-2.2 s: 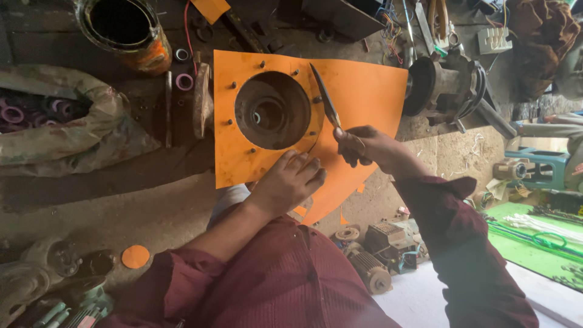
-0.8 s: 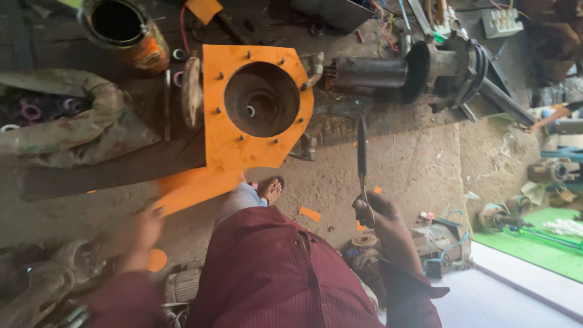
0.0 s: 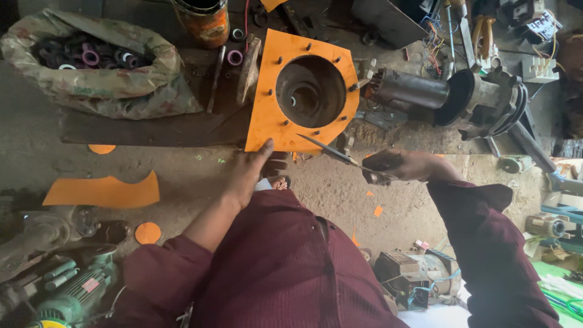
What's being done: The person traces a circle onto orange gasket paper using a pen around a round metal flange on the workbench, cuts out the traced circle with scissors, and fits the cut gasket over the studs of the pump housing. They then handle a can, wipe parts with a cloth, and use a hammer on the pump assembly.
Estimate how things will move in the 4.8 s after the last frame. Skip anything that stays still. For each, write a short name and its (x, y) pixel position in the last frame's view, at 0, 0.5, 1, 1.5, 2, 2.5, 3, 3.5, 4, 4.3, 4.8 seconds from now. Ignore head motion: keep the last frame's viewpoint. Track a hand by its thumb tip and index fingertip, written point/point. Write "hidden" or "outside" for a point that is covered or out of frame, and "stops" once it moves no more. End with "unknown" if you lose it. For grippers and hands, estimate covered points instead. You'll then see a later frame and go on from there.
brass-handled scissors: (346, 159) (329, 157) (308, 155) (286, 146) (272, 132) (266, 110) (268, 70) (273, 54) (275, 47) (261, 115) (374, 174)
L-shaped orange paper offcut: hidden hidden (266, 133) (266, 132) (271, 117) (265, 100) (262, 75) (264, 59) (263, 57) (132, 71) (86, 194)
left hand: (273, 142)/(282, 148) (266, 144)/(270, 144) (264, 138)/(265, 138) (252, 130)/(261, 138) (253, 118)/(265, 130) (248, 104)/(257, 126) (245, 78)/(257, 104) (252, 65)/(255, 87) (244, 63)/(252, 83) (113, 104)/(132, 117) (95, 204)/(83, 210)
right hand: (366, 181)/(370, 185) (346, 182)/(352, 184) (324, 184)/(329, 193) (289, 173)/(289, 182) (262, 148)/(256, 160) (260, 122)/(246, 147) (239, 108)/(229, 115) (267, 70)/(237, 91) (264, 56)/(244, 74) (251, 138)/(243, 146) (359, 190)/(353, 197)

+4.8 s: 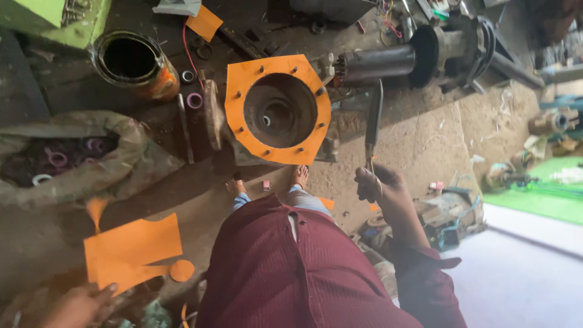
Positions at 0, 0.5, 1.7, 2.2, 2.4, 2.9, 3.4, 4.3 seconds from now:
brass-handled scissors: (371, 155) (377, 138) (367, 111) stops
L-shaped orange paper offcut: (114, 272) (162, 226) (162, 226) hidden hidden hidden hidden hidden
left hand: (125, 276)/(117, 283) (247, 200)/(232, 195) (305, 89)/(299, 79) (316, 94)/(298, 94) (317, 97)/(317, 81) (323, 103)/(310, 89) (323, 94)/(307, 89) (315, 96)/(318, 89)
right hand: (361, 175)/(358, 181) (372, 163)/(388, 163) (371, 154)/(372, 148) (354, 165)/(355, 159) (352, 162)/(354, 156) (343, 167)/(345, 161) (345, 168)/(348, 162) (347, 168)/(350, 160)

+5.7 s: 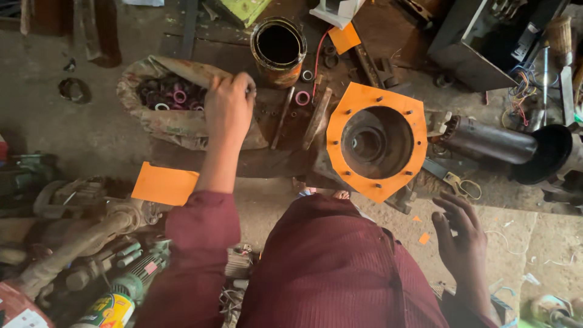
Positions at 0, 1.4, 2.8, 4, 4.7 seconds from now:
open orange tin can: (279, 52) (343, 126) (343, 146) (242, 39) (253, 63)
left hand: (254, 91)/(248, 85) (365, 171)/(348, 119) (375, 192)/(343, 129) (274, 43)/outside (257, 92)/(213, 57)
right hand: (438, 213)/(438, 200) (386, 175)/(391, 162) (384, 198)/(397, 174) (419, 179)/(411, 156) (419, 168)/(407, 150)

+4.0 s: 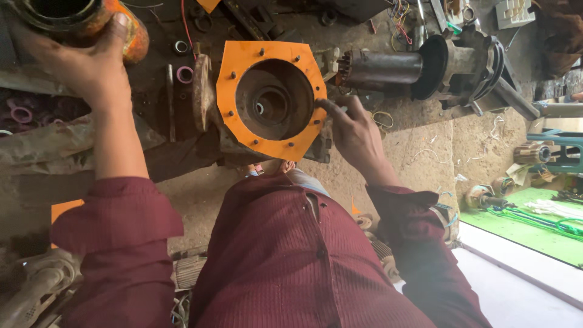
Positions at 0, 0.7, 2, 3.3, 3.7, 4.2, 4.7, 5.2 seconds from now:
open orange tin can: (91, 23) (120, 41) stops
left hand: (125, 17)/outside (133, 81)/(44, 53) (217, 194)/(187, 184) (225, 191)/(200, 176) (202, 178)/(181, 157) (191, 162)/(180, 140) (200, 158)/(191, 136) (198, 160)/(190, 138)
right hand: (337, 123)/(322, 103) (335, 113)/(318, 98) (325, 84)/(303, 67) (330, 131)/(311, 113) (319, 149)/(309, 123) (320, 164)/(309, 141) (318, 141)/(316, 120) (321, 155)/(323, 121)

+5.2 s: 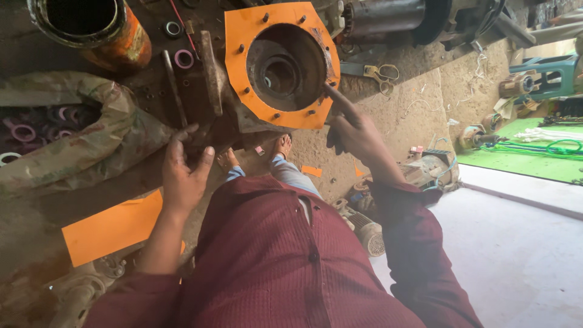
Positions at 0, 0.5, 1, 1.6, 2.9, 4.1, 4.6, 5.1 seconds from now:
right hand: (334, 120)/(329, 85) (325, 135)/(320, 102) (332, 134)/(326, 106) (323, 143)/(315, 117) (290, 152)/(294, 105) (321, 131)/(325, 105) (322, 138)/(317, 113) (304, 137)/(300, 116)

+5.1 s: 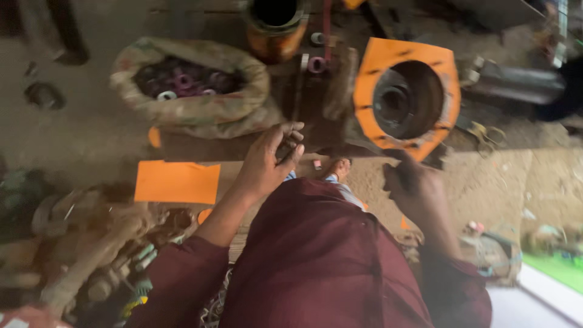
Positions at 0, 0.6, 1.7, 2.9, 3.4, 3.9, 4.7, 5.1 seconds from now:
open orange tin can: (276, 26) (278, 9) (322, 121) (300, 134) (290, 135) (297, 133) (305, 130) (322, 139)
left hand: (299, 148)/(297, 126) (308, 41)/outside (316, 166)/(321, 117) (305, 169)/(267, 102) (295, 171)/(261, 108) (298, 174)/(267, 105) (308, 168)/(283, 107) (308, 182)/(306, 102)
right hand: (384, 167)/(387, 146) (347, 148)/(369, 103) (354, 168)/(353, 164) (396, 96)/(429, 53) (385, 99)/(426, 51) (398, 99)/(444, 67) (381, 111)/(389, 89) (354, 165)/(345, 137)

